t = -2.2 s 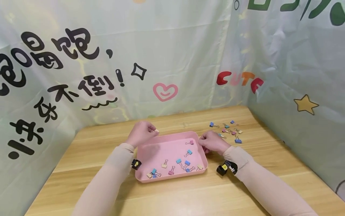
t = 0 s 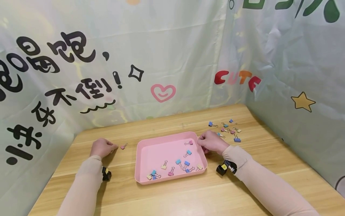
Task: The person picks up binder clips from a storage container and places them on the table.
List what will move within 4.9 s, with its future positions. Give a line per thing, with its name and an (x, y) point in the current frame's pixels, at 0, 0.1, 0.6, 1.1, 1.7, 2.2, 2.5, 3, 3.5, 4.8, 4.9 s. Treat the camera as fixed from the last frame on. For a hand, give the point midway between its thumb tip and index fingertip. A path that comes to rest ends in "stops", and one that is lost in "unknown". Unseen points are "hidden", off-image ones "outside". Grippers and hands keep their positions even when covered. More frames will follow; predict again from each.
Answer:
pink binder clip: (190, 143) (190, 143) (190, 143) (190, 143) (190, 143) (190, 143) (190, 143) (191, 143) hidden (130, 136) (127, 138)
left hand: (117, 149) (117, 147) (126, 136) (152, 130) (176, 133) (187, 137) (190, 140) (193, 145) (193, 144) (133, 138) (129, 140)

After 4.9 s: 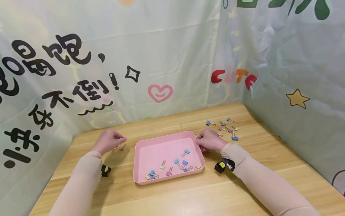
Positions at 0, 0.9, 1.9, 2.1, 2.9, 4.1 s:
pink binder clip: (125, 139) (104, 156) stops
left hand: (127, 141) (106, 159) (104, 158) (106, 155) (140, 139) (184, 150)

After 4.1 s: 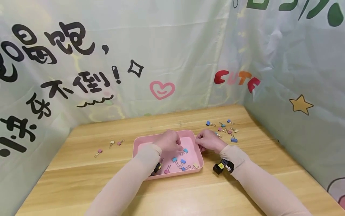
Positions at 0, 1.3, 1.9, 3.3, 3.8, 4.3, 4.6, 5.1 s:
teal binder clip: (185, 151) (184, 142) (164, 134) (113, 150) (109, 151) stops
left hand: (184, 149) (186, 145) (167, 136) (114, 152) (111, 155) (113, 152) (122, 145) (138, 139)

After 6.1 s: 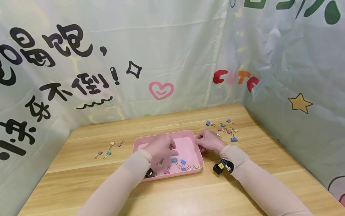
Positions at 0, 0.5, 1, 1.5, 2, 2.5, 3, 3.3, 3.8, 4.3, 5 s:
blue binder clip: (183, 162) (183, 162) (185, 160) (186, 157) (186, 157) (184, 151) (173, 145) (161, 140) (133, 138) (105, 147) (92, 160)
left hand: (179, 153) (185, 164) (186, 162) (188, 159) (188, 159) (186, 154) (175, 147) (164, 143) (136, 141) (108, 151) (93, 165)

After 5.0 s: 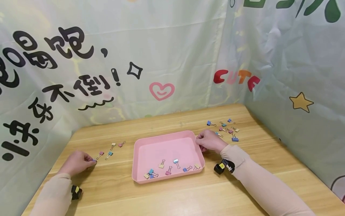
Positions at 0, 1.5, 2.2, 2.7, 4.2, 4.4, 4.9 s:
left hand: (95, 165) (112, 153) (136, 153) stops
right hand: (201, 144) (200, 144) (201, 144) (200, 144) (200, 142) (200, 138) (191, 130)

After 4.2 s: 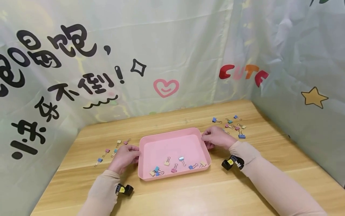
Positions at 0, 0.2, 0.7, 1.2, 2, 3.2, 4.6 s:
yellow binder clip: (167, 163) (167, 163) (167, 163) (167, 163) (167, 163) (164, 163) (191, 123)
right hand: (205, 140) (205, 136) (196, 128) (175, 138) (168, 167) (167, 166) (195, 125)

